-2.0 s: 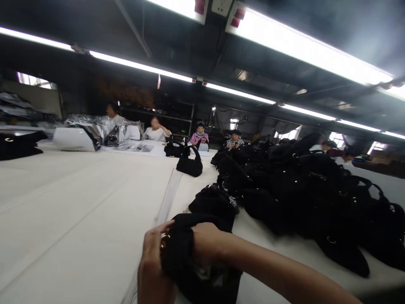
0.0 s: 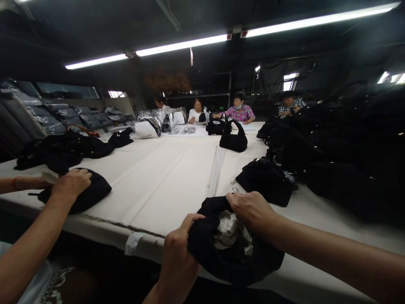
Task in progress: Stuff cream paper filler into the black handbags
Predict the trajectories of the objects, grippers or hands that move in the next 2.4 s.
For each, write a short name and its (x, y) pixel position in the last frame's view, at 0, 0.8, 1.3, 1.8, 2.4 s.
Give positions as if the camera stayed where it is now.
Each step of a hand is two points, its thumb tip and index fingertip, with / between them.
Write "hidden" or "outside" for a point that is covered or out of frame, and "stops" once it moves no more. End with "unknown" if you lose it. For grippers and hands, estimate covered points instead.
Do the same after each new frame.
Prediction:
black handbag with gold rings: (233, 242) (239, 247) (245, 250) (243, 231) (241, 235)
left hand: (202, 227)/(208, 223) (198, 210)/(196, 217) (206, 212)/(202, 213) (210, 191)/(209, 197) (211, 182)/(209, 193)
right hand: (243, 202)/(235, 204) (231, 199)/(224, 197) (228, 202)/(227, 205) unknown

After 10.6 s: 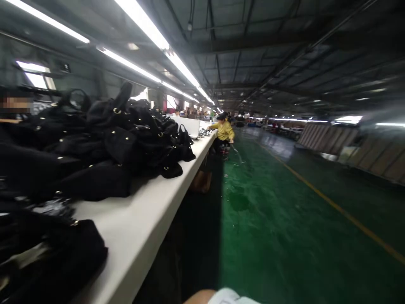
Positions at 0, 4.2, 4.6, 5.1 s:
cream filler paper sheet: hidden (88, 276) hidden outside

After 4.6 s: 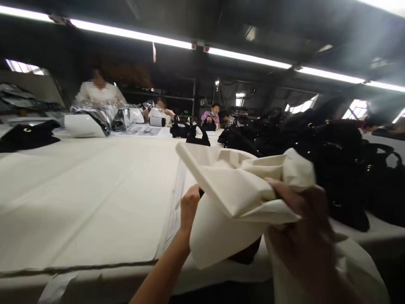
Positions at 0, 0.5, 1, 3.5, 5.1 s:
black handbag with gold rings: hidden hidden (219, 226) (219, 229) (221, 253)
cream filler paper sheet: (253, 198) (243, 200) (274, 190) (265, 193) (221, 160)
right hand: (270, 212)/(273, 182) (220, 205)/(210, 200) (213, 204)/(205, 205) (217, 224)/(211, 228) (208, 199)/(204, 199)

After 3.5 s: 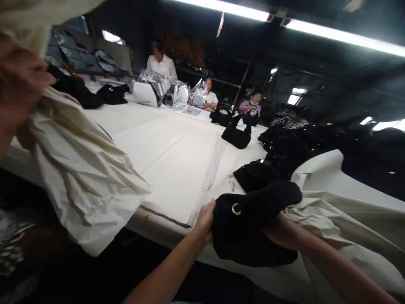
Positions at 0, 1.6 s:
black handbag with gold rings: (253, 226) (262, 251)
cream filler paper sheet: (339, 215) (289, 159)
left hand: (218, 197)/(224, 205) (243, 228)/(237, 190)
right hand: (256, 222)/(247, 222) (263, 194)/(253, 192)

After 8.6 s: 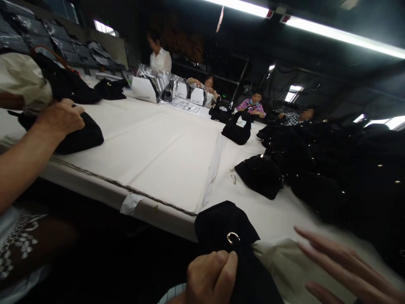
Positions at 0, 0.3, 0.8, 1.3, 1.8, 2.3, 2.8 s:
black handbag with gold rings: (234, 249) (235, 263) (208, 302) (187, 279) (177, 284) (192, 270) (187, 288)
cream filler paper sheet: hidden (268, 291) (221, 269) (196, 257) (195, 250) (195, 257) (189, 262)
left hand: (237, 276)/(241, 256) (233, 285)/(240, 256) outside/(197, 286) (177, 282)/(183, 264) (163, 284)/(175, 264) (192, 243)/(197, 234) (177, 243)/(181, 244)

